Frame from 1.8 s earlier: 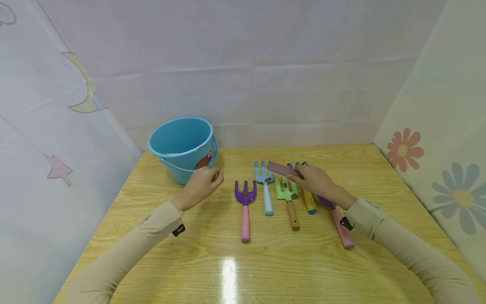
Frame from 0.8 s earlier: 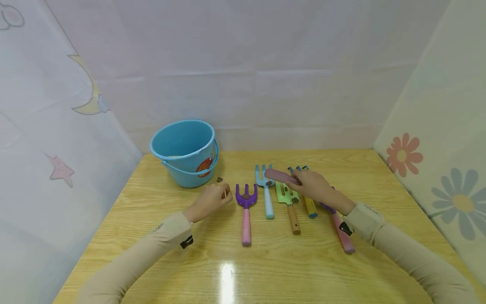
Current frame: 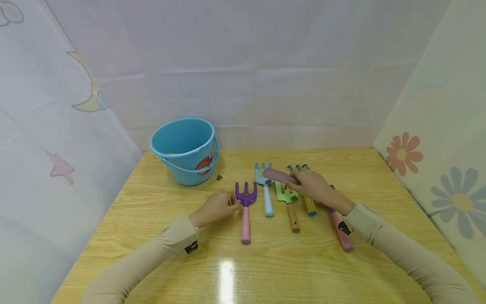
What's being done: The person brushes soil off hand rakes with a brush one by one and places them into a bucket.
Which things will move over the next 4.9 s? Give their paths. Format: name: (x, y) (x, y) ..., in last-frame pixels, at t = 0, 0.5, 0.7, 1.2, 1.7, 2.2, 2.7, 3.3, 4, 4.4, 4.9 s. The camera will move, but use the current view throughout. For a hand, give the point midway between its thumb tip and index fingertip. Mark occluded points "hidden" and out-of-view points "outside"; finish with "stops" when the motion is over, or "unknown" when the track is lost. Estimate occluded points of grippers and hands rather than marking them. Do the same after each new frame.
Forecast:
purple hand rake with pink handle: (246, 208) (246, 208) (246, 208) (246, 208) (245, 208) (243, 206) (240, 205) (235, 204) stops
left hand: (242, 206) (248, 213) (248, 215) (249, 217) (249, 218) (247, 215) (246, 212) (241, 209) stops

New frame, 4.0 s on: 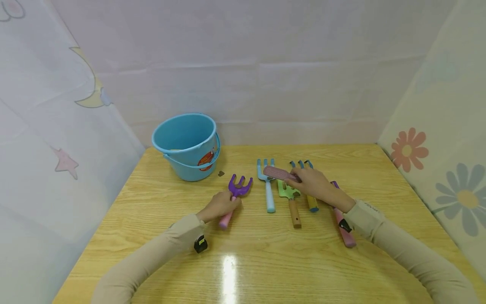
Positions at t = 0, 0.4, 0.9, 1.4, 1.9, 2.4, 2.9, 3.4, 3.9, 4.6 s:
purple hand rake with pink handle: (235, 198) (236, 198) (237, 197) (237, 194) (238, 193) (235, 193) (236, 192) stops
mauve brush: (279, 174) (278, 174) (275, 174) (270, 173) (264, 173) (255, 176) (253, 178) (257, 176) (254, 176) (260, 172)
right hand: (294, 180) (292, 180) (289, 181) (283, 179) (278, 179) (269, 182) (270, 187) (274, 185) (272, 185) (276, 181)

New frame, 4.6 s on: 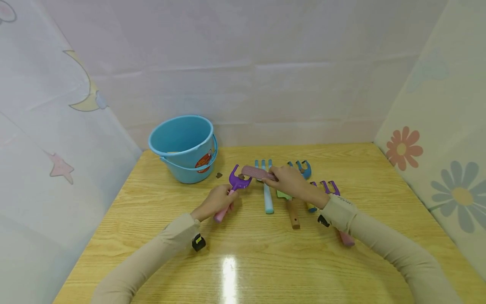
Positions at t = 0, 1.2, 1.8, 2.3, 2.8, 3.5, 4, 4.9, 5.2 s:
purple hand rake with pink handle: (233, 190) (234, 191) (233, 192) (233, 192) (231, 189) (227, 184) (223, 180) (216, 163) (213, 157)
mauve brush: (257, 173) (256, 177) (262, 175) (264, 172) (267, 170) (274, 170) (276, 172) stops
left hand: (242, 197) (242, 199) (241, 199) (241, 198) (240, 195) (232, 191) (229, 188) (224, 171) (218, 165)
right hand: (274, 182) (272, 185) (278, 184) (280, 182) (281, 177) (288, 179) (291, 181) stops

